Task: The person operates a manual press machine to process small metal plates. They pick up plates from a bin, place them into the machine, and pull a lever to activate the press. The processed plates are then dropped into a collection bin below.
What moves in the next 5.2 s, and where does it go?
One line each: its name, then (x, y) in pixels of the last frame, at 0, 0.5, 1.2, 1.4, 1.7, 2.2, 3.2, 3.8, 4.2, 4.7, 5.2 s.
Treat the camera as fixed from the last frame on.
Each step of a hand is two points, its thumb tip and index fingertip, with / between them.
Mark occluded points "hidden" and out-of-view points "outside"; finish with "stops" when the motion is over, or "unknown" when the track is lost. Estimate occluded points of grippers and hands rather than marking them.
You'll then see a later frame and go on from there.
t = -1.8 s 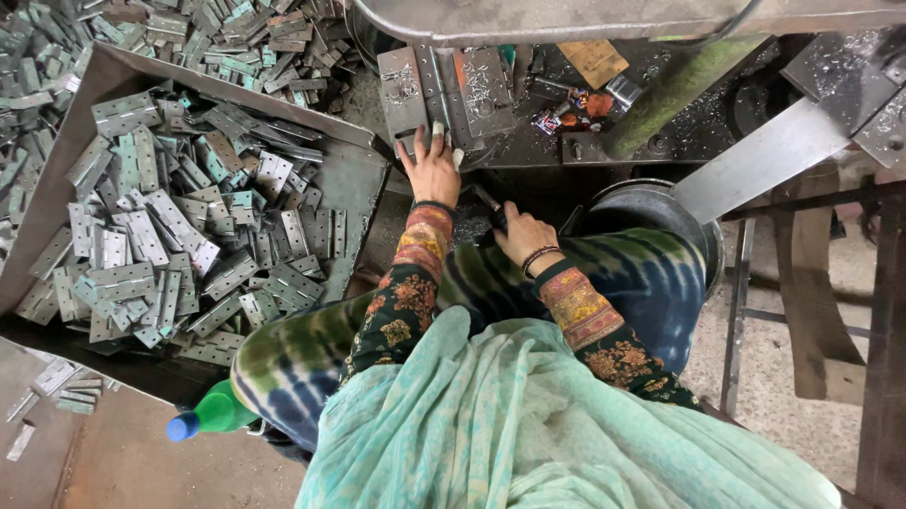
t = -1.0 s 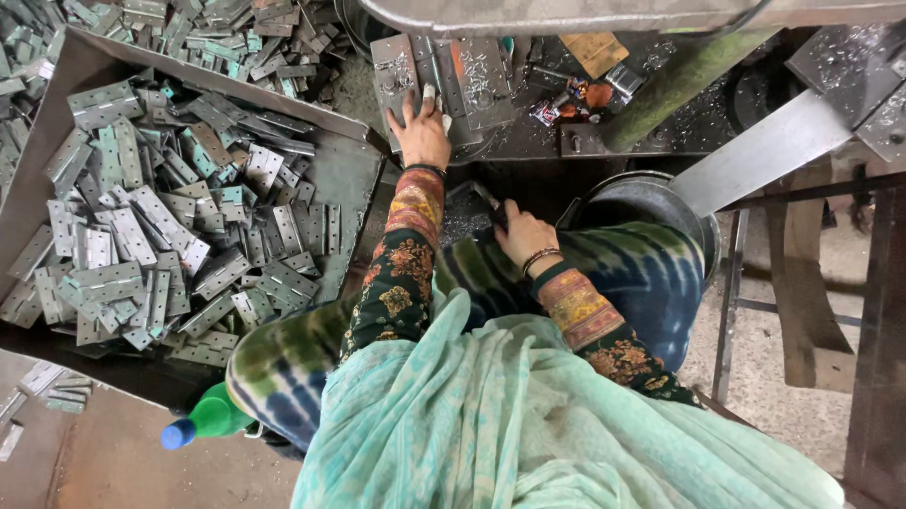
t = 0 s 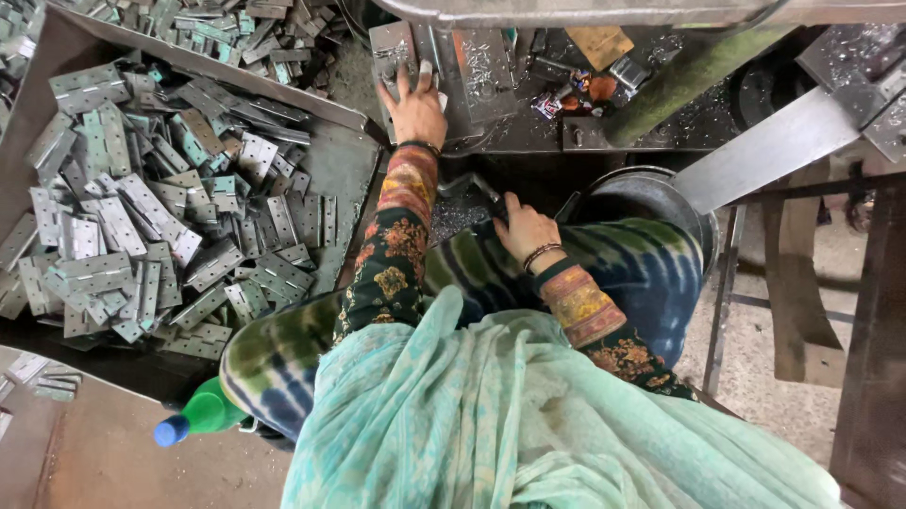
steel hinge with holes: (433, 61) (432, 58) (437, 112) (438, 134) (465, 123) (441, 118) (437, 74) (433, 59) (429, 56) (425, 43) (425, 43)
bent metal lever with black grip: (478, 184) (478, 184) (472, 179) (470, 182) (470, 182) (473, 185) (478, 191) (479, 187) (478, 189) (458, 177) (452, 177)
left hand: (431, 113)/(430, 95) (431, 103)/(428, 82) (432, 148)/(430, 132) (430, 151)/(429, 134) (437, 126)/(430, 110) (453, 150)/(434, 125) (440, 117)/(433, 97) (435, 116)/(431, 100) (435, 100)/(430, 83) (337, 167)/(315, 151) (334, 197)/(318, 180)
right hand: (496, 229)/(510, 208) (495, 226)/(509, 199) (488, 218)/(504, 190) (485, 188)/(498, 161) (483, 134)/(492, 112) (471, 157)/(463, 124) (495, 230)/(509, 207) (497, 230)/(511, 208) (498, 229)/(511, 204) (487, 214)/(501, 188) (487, 216)/(498, 188)

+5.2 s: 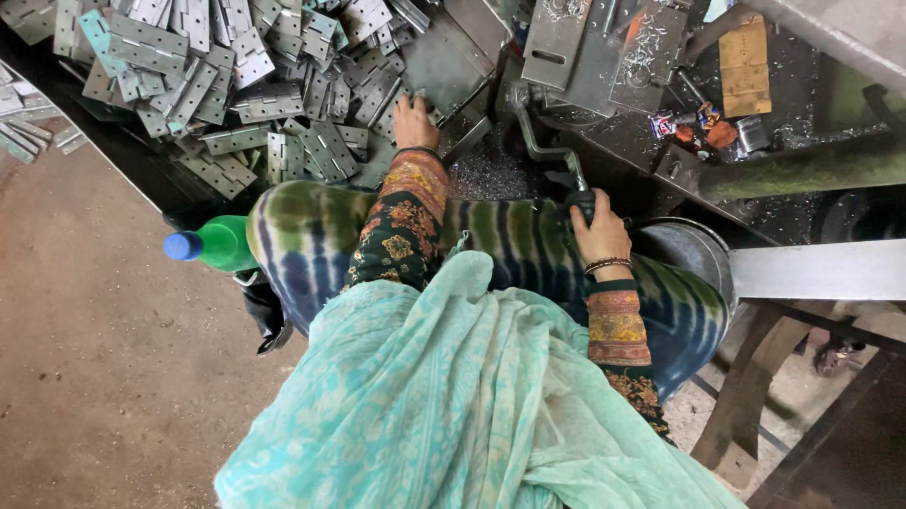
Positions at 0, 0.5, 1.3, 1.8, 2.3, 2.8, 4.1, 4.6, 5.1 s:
steel hinge with holes: (420, 110) (411, 101) (589, 72) (591, 75) (601, 54) (596, 51) (597, 55) (600, 39) (596, 36)
bent metal lever with black grip: (569, 157) (574, 160) (585, 166) (590, 167) (581, 178) (584, 173) (570, 181) (588, 160) (577, 174)
left hand: (427, 116)/(421, 91) (411, 103)/(404, 73) (572, 96)/(583, 64) (572, 123)/(579, 103) (587, 102)/(594, 86) (569, 95)/(573, 82) (573, 95)/(575, 88) (575, 75)/(577, 67) (574, 72)/(573, 65)
right hand: (573, 210)/(595, 190) (575, 211)/(597, 191) (573, 214)/(595, 198) (575, 214)/(600, 197) (569, 231)/(594, 212) (571, 215)/(595, 201) (562, 227)/(585, 212) (578, 203)/(601, 195) (568, 222)/(589, 212)

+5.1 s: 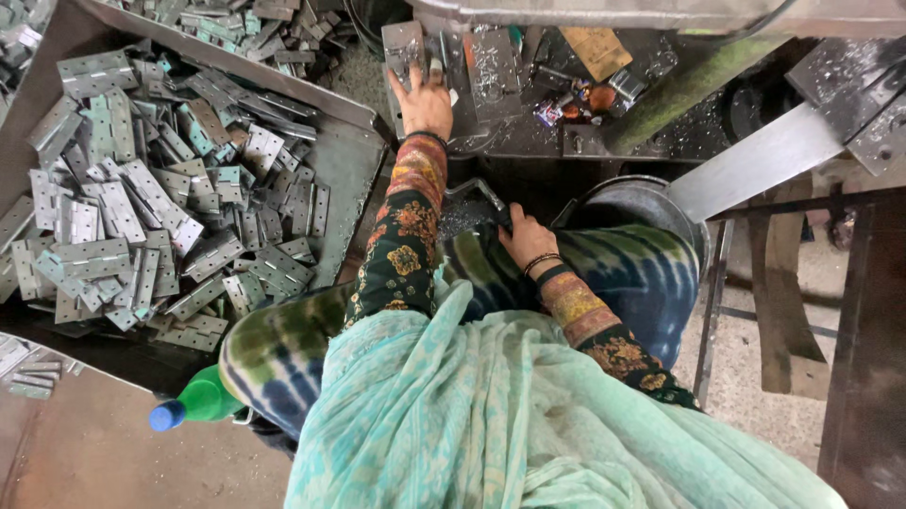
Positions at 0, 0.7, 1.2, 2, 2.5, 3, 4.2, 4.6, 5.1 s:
steel hinge with holes: (443, 62) (447, 58) (450, 58) (448, 59) (445, 60) (452, 55) (446, 50) (449, 65) (448, 115)
bent metal lever with black grip: (481, 185) (478, 169) (482, 164) (470, 151) (479, 177) (481, 162) (479, 173) (478, 158) (468, 161)
left hand: (440, 99)/(439, 93) (437, 95)/(438, 87) (437, 96)/(438, 86) (441, 96)/(442, 88) (437, 89)/(437, 76) (441, 80)/(441, 66) (438, 80)/(438, 71) (439, 103)/(438, 95) (445, 161)/(442, 129)
right hand: (499, 227)/(514, 209) (499, 209)/(514, 192) (498, 203)/(513, 186) (495, 174)/(505, 165) (502, 223)/(515, 200) (501, 190)/(512, 177) (501, 215)/(512, 196) (498, 186)/(506, 174) (487, 188)/(498, 174)

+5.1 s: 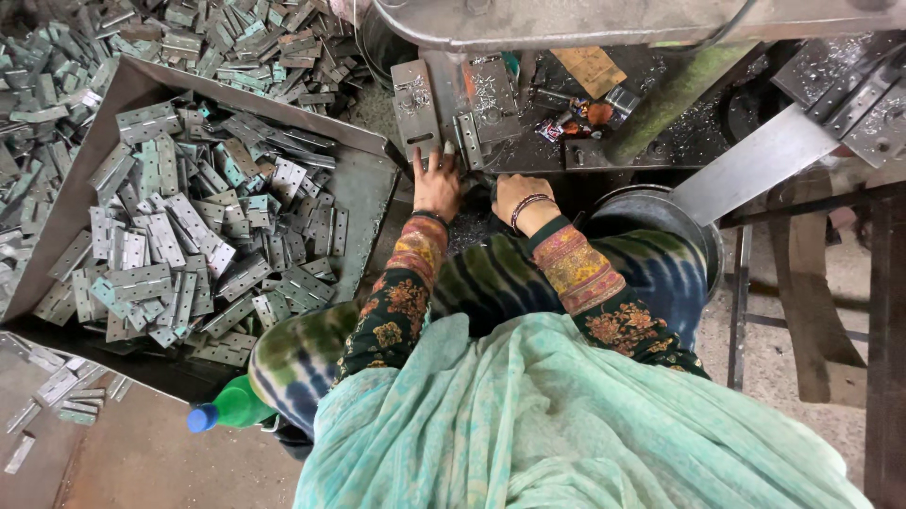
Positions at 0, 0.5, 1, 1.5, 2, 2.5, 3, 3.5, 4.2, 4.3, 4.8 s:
steel hinge with holes: (460, 141) (458, 139) (474, 133) (448, 144) (460, 131) (454, 119) (452, 104) (451, 102) (452, 99) (452, 97) (450, 91)
bent metal lever with black grip: (480, 181) (486, 196) (487, 194) (486, 196) (485, 198) (486, 184) (491, 196) (485, 193) (487, 200) (492, 209) (485, 192)
left hand: (460, 183)/(456, 155) (453, 173)/(451, 158) (444, 154)/(448, 149) (448, 163)/(440, 138) (469, 159)/(458, 156) (451, 148)/(450, 142) (457, 131)/(452, 132) (448, 140)/(450, 135) (448, 125)/(446, 115) (450, 123)/(451, 108) (453, 145)/(451, 136)
right hand: (499, 204)/(509, 191) (507, 238)/(519, 214) (497, 149)/(499, 140) (476, 165)/(460, 140) (503, 216)/(502, 184) (503, 228)/(515, 193) (510, 246)/(525, 221) (504, 234)/(521, 216) (508, 240)/(521, 221) (511, 249)/(524, 230) (504, 231)/(518, 211)

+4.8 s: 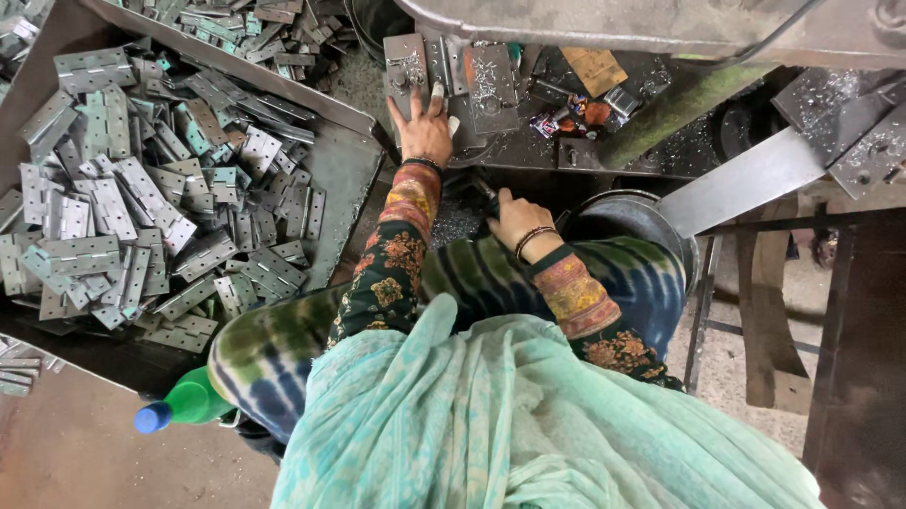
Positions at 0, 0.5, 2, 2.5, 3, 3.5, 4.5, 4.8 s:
steel hinge with holes: (446, 66) (447, 55) (434, 47) (434, 47) (434, 47) hidden hidden hidden
steel hinge with holes: (307, 213) (307, 213) (284, 191) (398, 143) (451, 112) (448, 106) (441, 90) (441, 98)
bent metal lever with black grip: (476, 181) (479, 197) (458, 173) (470, 176) (471, 176) (475, 176) (473, 187) (474, 200)
left hand: (444, 126)/(442, 116) (446, 110)/(444, 88) (297, 193)/(272, 178) (388, 144)/(358, 118) (454, 152)/(447, 128) (461, 146)/(461, 128) (449, 135)/(457, 113) (444, 147)/(442, 125)
right hand: (492, 224)/(508, 204) (499, 239)/(511, 212) (480, 219)/(493, 184) (485, 221)/(499, 193) (485, 220)/(497, 193) (487, 222)/(499, 190) (491, 235)/(505, 214) (491, 250)/(503, 223)

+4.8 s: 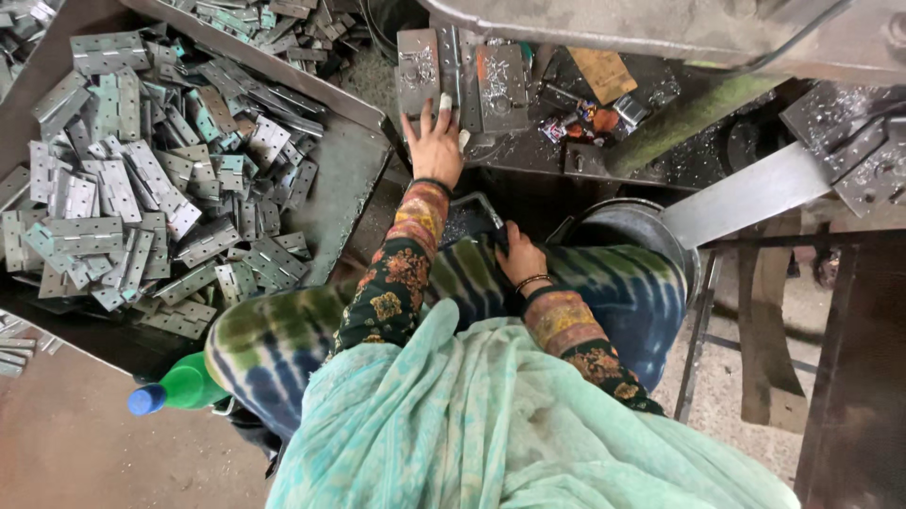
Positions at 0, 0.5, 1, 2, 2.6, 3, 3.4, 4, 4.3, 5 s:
steel hinge with holes: (459, 92) (463, 73) (459, 60) (457, 55) (462, 58) (449, 74) (458, 111) (485, 126) (468, 120) (463, 102)
bent metal lever with black grip: (481, 198) (484, 190) (482, 188) (480, 191) (485, 194) (476, 183) (481, 182) stops
left hand: (454, 142)/(454, 121) (456, 111)/(457, 95) (444, 101)/(447, 81) (447, 101)/(449, 77) (451, 104)/(450, 85) (445, 131)/(440, 115) (450, 153)/(450, 137) (459, 136)/(455, 127) (430, 127)/(422, 103) (456, 131)/(452, 127)
right hand: (496, 248)/(509, 222) (498, 236)/(511, 211) (494, 233)/(509, 206) (494, 230)/(508, 208) (499, 240)/(512, 217) (492, 227)/(506, 204) (492, 225)/(508, 202) (499, 151)/(512, 136) (501, 139)/(503, 123) (499, 233)/(513, 192)

